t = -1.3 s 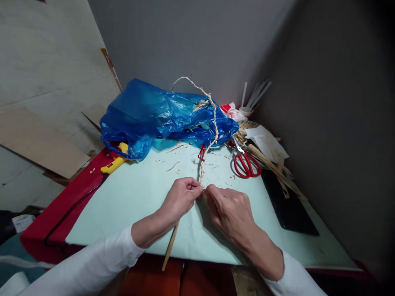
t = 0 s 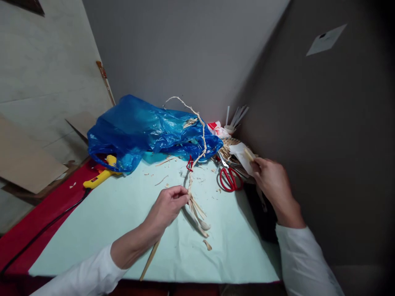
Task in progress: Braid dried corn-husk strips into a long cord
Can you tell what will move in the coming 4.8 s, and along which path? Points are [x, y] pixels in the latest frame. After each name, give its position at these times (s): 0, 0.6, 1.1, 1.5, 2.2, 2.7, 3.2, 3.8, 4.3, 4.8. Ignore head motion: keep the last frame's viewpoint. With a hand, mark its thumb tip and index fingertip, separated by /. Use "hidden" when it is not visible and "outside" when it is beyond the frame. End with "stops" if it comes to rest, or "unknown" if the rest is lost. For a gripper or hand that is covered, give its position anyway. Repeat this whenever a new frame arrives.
wide corn-husk leaf: [252, 160] [212, 189] [202, 200] [200, 201] [199, 199] [198, 201] [197, 202] [196, 201] [282, 165] [279, 215]
narrow corn-husk strip: [154, 248] [157, 249] [157, 250] [151, 254] [161, 244] [160, 245] [161, 246] [163, 244] [159, 245] [158, 244]
left hand: [195, 195]/[191, 201] [197, 197]/[194, 198] [196, 200]/[197, 195] [198, 203]/[200, 203] [197, 197]/[195, 202] [198, 199]/[197, 202] [195, 201]/[195, 202] [195, 201]/[195, 203] [198, 202]/[193, 203] [198, 200]/[196, 201]
right hand: [251, 166]/[248, 170] [215, 183]/[209, 178] [198, 188]/[202, 192] [193, 190]/[201, 194] [199, 200]/[197, 198] [197, 199]/[195, 200] [195, 200]/[194, 201] [195, 201]/[195, 194] [294, 161]/[316, 145] [196, 189]/[194, 195]

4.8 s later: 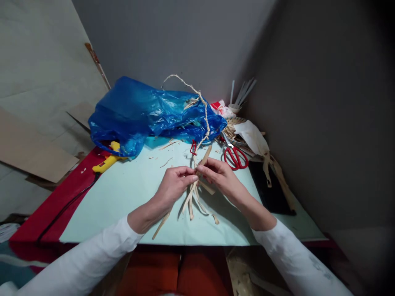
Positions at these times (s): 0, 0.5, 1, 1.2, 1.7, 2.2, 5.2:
narrow corn-husk strip: [200, 167] [211, 162] [204, 173] [196, 181] [208, 175] [202, 175] hidden
clear bottle with green lid: hidden hidden hidden hidden hidden [324, 203] [204, 95]
left hand: [201, 177]/[200, 178] [204, 180]/[201, 180] [201, 179]/[199, 181] [200, 176]/[198, 178] [198, 175]/[196, 165] [197, 180]/[195, 180] unknown
right hand: [199, 167]/[197, 173] [213, 155]/[212, 162] [210, 173]/[204, 169] [210, 178]/[204, 181] [210, 174]/[208, 184] [204, 178]/[203, 190] [199, 96]/[201, 96]

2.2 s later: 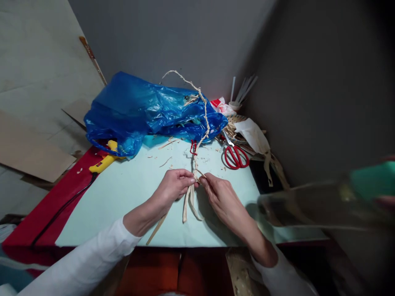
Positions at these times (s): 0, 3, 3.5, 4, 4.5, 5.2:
narrow corn-husk strip: [161, 221] hidden hidden [166, 215] [169, 220] [171, 216]
narrow corn-husk strip: [202, 175] hidden hidden [211, 203] [221, 211] [206, 187]
clear bottle with green lid: [330, 206] [204, 92] [204, 98] [205, 91] stops
right hand: [205, 179]/[204, 191] [199, 93]/[201, 93] [201, 100]/[203, 98] [210, 91]/[211, 93] [199, 183]/[201, 184] [207, 177]/[215, 194]

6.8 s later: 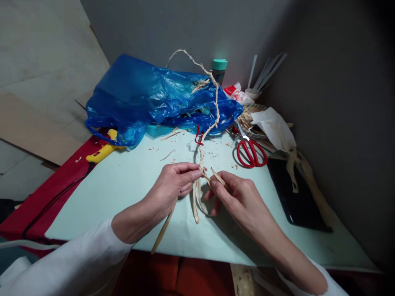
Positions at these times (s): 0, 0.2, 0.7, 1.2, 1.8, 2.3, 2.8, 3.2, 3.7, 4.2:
narrow corn-husk strip: [167, 220] [168, 221] [169, 222] [167, 221] [165, 223] [166, 224] [164, 225] [159, 226] [162, 233] [161, 232]
narrow corn-husk strip: [215, 178] [216, 179] [218, 175] [216, 186] [209, 194] [205, 187] [240, 231] [261, 263] hidden hidden
left hand: [204, 172]/[203, 172] [207, 173]/[204, 172] [210, 176]/[205, 174] [206, 176]/[203, 174] [208, 177]/[204, 174] [206, 176]/[204, 176] [206, 176]/[202, 175] [208, 180]/[203, 178] [207, 182]/[203, 180] [204, 185]/[204, 182]
right hand: [211, 182]/[211, 197] [210, 180]/[213, 193] [214, 179]/[221, 191] [218, 174]/[219, 190] [209, 181]/[212, 198] [205, 178]/[209, 199] [204, 177]/[210, 190] [210, 182]/[215, 193] [210, 186]/[210, 196] [206, 189]/[204, 201]

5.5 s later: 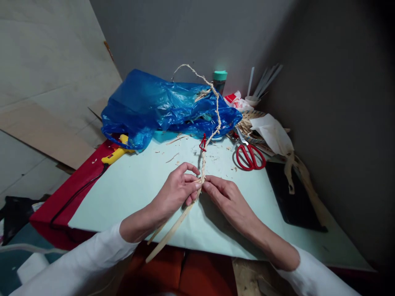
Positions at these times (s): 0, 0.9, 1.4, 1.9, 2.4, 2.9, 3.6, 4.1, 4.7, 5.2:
narrow corn-husk strip: [159, 229] [169, 225] [174, 222] [154, 239] [169, 226] [145, 238] [161, 225] [170, 219] [170, 227] [173, 224]
narrow corn-husk strip: [175, 227] [209, 230] [230, 231] [234, 233] [238, 235] [240, 234] [232, 234] [218, 235] [225, 239] [228, 244]
left hand: [204, 182]/[199, 176] [203, 197]/[206, 200] [209, 183]/[208, 189] [206, 185]/[204, 186] [205, 184]/[204, 181] [204, 184]/[201, 186] [206, 183]/[204, 188] [210, 185]/[206, 186] [207, 184]/[202, 186] [208, 182]/[204, 182]
right hand: [205, 183]/[204, 196] [203, 182]/[202, 199] [204, 182]/[204, 198] [206, 188]/[208, 200] [207, 184]/[207, 192] [206, 181]/[208, 187] [203, 184]/[206, 186] [213, 181]/[212, 188] [205, 189]/[210, 198] [207, 185]/[209, 199]

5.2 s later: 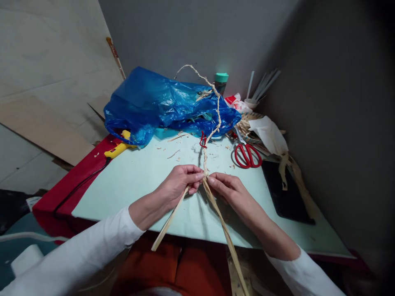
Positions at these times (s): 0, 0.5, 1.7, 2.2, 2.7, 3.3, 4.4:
braided corn-husk cord: [219, 118] [220, 120] [224, 115] [215, 110] [211, 113] [215, 115] [214, 115]
narrow corn-husk strip: [174, 214] [173, 218] [190, 210] [247, 223] [236, 191] [227, 164] [211, 164]
narrow corn-husk strip: [226, 232] [227, 227] [231, 227] [253, 232] [246, 203] [240, 178] [235, 191]
left hand: [208, 176]/[204, 177] [206, 175]/[203, 179] [212, 167]/[209, 166] [200, 157]/[198, 154] [196, 161]/[195, 159] [202, 166]/[202, 157] [201, 164]/[200, 163]
right hand: [207, 179]/[209, 192] [205, 177]/[210, 184] [208, 169]/[211, 173] [209, 172]/[216, 178] unknown

